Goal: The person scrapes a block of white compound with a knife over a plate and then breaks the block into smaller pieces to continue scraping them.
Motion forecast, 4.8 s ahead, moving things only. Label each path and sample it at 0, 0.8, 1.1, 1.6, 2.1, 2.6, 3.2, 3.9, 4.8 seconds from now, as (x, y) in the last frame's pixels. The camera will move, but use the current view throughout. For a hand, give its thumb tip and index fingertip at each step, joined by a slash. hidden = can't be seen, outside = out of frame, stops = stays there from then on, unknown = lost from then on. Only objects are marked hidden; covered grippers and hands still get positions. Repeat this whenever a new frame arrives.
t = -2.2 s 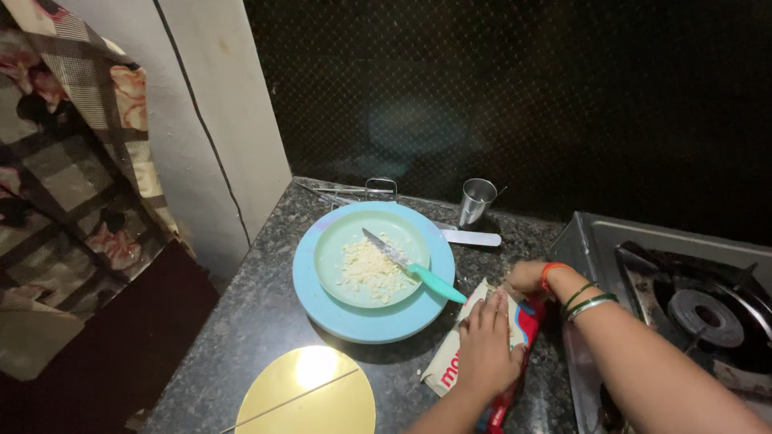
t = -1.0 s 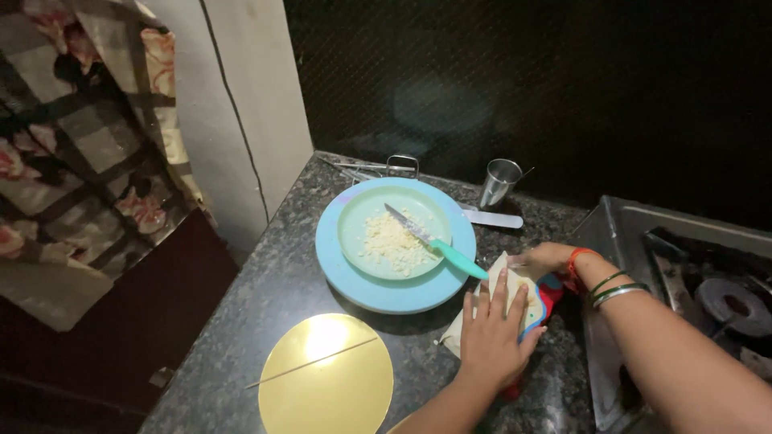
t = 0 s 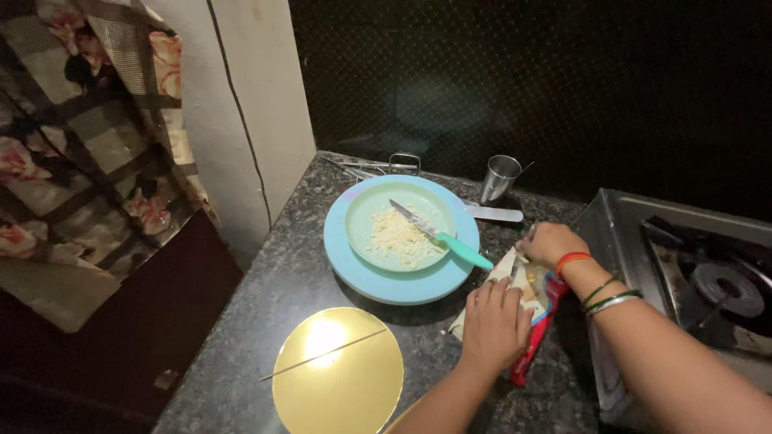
knife with teal handle: (439, 236) (439, 236) (439, 236) (439, 236) (439, 236) (439, 236) (441, 225) (445, 227) (410, 224)
Morde white compound packet: (510, 309) (483, 315) stops
small piece of white compound: hidden (455, 270) (429, 266) (421, 259) (403, 211) (384, 192) (407, 225) (414, 217) (413, 221)
left hand: (530, 313)/(517, 291) (460, 275)/(458, 265) (437, 269)/(436, 261) (424, 263)/(427, 254) (413, 209)/(416, 199) (395, 194)/(394, 191) (408, 233)/(404, 232) (411, 214)/(410, 214) (409, 217)/(416, 219)
right hand: (518, 248)/(528, 246) (470, 304)/(468, 300) (453, 325)/(456, 314) (447, 337)/(447, 328) (456, 241)/(455, 233) (437, 217)/(431, 207) (446, 238)/(446, 227) (435, 220)/(440, 217) (410, 213)/(417, 200)

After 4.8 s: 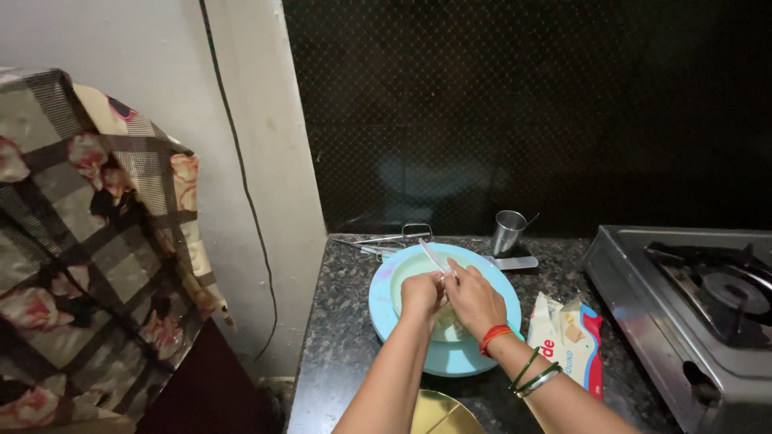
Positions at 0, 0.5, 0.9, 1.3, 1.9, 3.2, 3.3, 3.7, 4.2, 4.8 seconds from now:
knife with teal handle: (466, 287) (460, 285) (468, 280) (469, 268) (481, 253) (466, 241) (464, 242) (476, 247) (482, 249) (471, 281)
small piece of white compound: (443, 278) (443, 278) (450, 271) (449, 257) (452, 252) hidden hidden hidden hidden hidden
left hand: (438, 276)/(446, 276) (440, 277)/(446, 275) (442, 269)/(452, 266) (443, 253)/(449, 254) (449, 249)/(452, 251) (436, 218)/(451, 244) (436, 217)/(451, 244) (433, 244)/(431, 253) (429, 278)/(421, 277) (410, 289)/(412, 284)
right hand: (450, 274)/(449, 259) (451, 277)/(448, 261) (452, 270)/(454, 247) (454, 253)/(450, 236) (455, 256)/(457, 246) (448, 228)/(447, 216) (448, 230)/(443, 219) (457, 254)/(450, 226) (456, 256)/(464, 247) (453, 296)/(458, 288)

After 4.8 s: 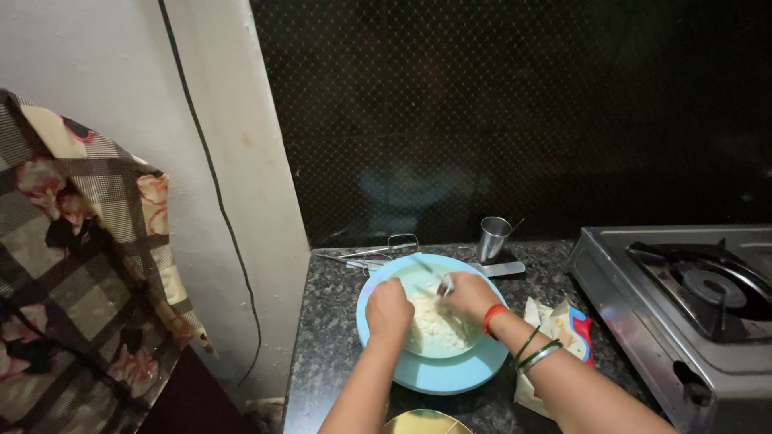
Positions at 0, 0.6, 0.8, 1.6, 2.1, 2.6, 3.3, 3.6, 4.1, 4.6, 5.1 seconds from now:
knife with teal handle: (456, 289) (459, 267) (462, 265) (451, 282) (457, 250) (458, 248) (462, 258) (458, 264) (463, 261) (463, 266) (458, 262)
left hand: (396, 299)/(398, 294) (426, 279)/(433, 282) (428, 277)/(434, 282) (422, 276)/(431, 275) (431, 241)/(440, 249) (429, 227)/(441, 241) (433, 253)/(437, 259) (431, 257)/(437, 264) (437, 257)/(441, 261) (430, 268)/(430, 263) (425, 255)/(434, 251)
right hand: (439, 304)/(443, 295) (433, 277)/(437, 271) (437, 277)/(440, 271) (432, 274)/(434, 254) (442, 235)/(437, 223) (440, 237)/(433, 219) (438, 260)/(428, 233) (437, 265)/(425, 238) (442, 262)/(431, 239) (445, 273)/(438, 250) (433, 253)/(437, 235)

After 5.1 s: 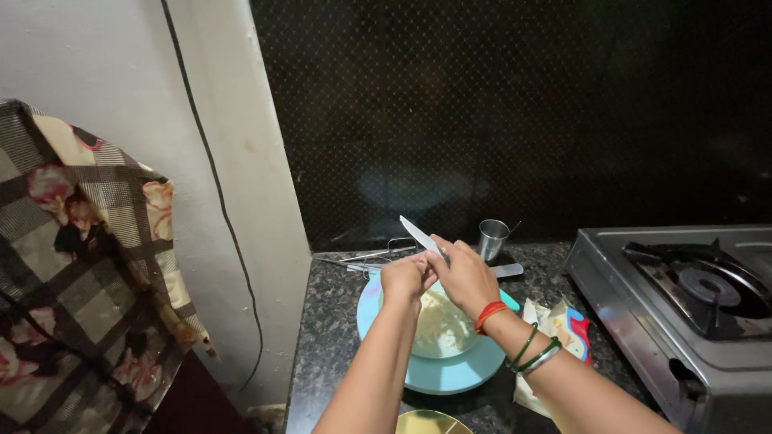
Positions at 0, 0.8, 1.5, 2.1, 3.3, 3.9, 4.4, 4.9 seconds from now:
knife with teal handle: (455, 263) (458, 260) (471, 268) (447, 290) (447, 240) (443, 224) (445, 228) (458, 263)
left hand: (423, 257)/(432, 252) (422, 271)/(416, 269) (410, 283)/(410, 286) (420, 295)/(423, 291) (430, 232)/(437, 248) (427, 217)/(439, 228) (432, 219)/(445, 228) (427, 257)/(421, 266)
right hand: (430, 254)/(434, 236) (445, 262)/(435, 236) (450, 269)/(454, 256) (434, 296)/(440, 289) (436, 229)/(429, 221) (435, 213)/(421, 207) (439, 217)/(433, 210) (439, 259)/(448, 249)

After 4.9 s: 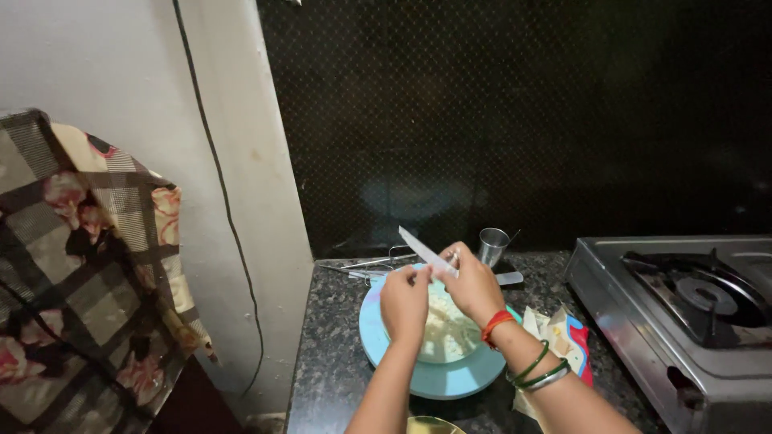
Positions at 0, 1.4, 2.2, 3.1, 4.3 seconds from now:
knife with teal handle: (456, 274) (454, 299) (440, 305) (464, 292) (457, 290)
left hand: (425, 268)/(419, 277) (386, 313)/(383, 293) (384, 315)/(380, 301) (388, 313)/(388, 300) (394, 302)/(393, 300)
right hand: (438, 270)/(446, 259) (445, 314)/(440, 300) (428, 318)/(418, 304) (453, 310)/(453, 295) (440, 297)/(445, 290)

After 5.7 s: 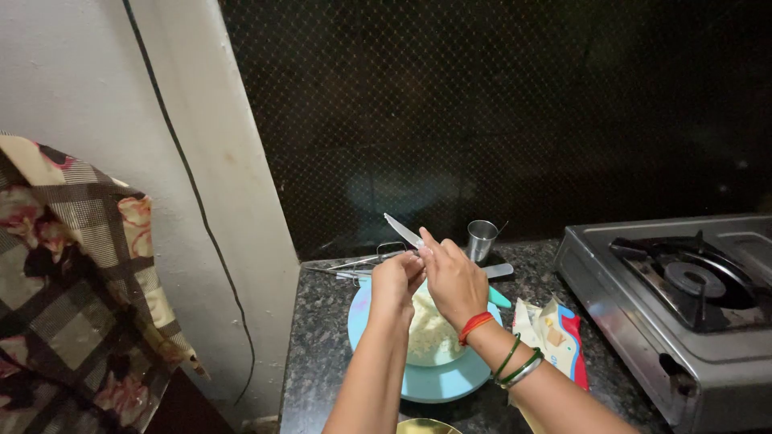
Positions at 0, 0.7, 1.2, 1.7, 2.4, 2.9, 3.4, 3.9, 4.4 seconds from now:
knife with teal handle: (443, 258) (440, 259) (435, 264) (452, 267) (445, 285) (443, 278) (446, 281) (443, 287) (447, 295)
left hand: (408, 253)/(415, 256) (410, 260)/(423, 251) (405, 263)/(419, 254) (397, 285)/(392, 276) (383, 315)/(384, 303) (376, 312)/(381, 301) (377, 314)/(375, 315) (397, 310)/(396, 300) (413, 305)/(398, 296)
right hand: (423, 250)/(421, 230) (424, 250)/(419, 232) (421, 252)/(414, 239) (439, 285)/(439, 262) (434, 305)/(428, 287) (426, 285)/(422, 283) (431, 291)/(426, 278) (425, 280)/(435, 295) (438, 298)/(439, 290)

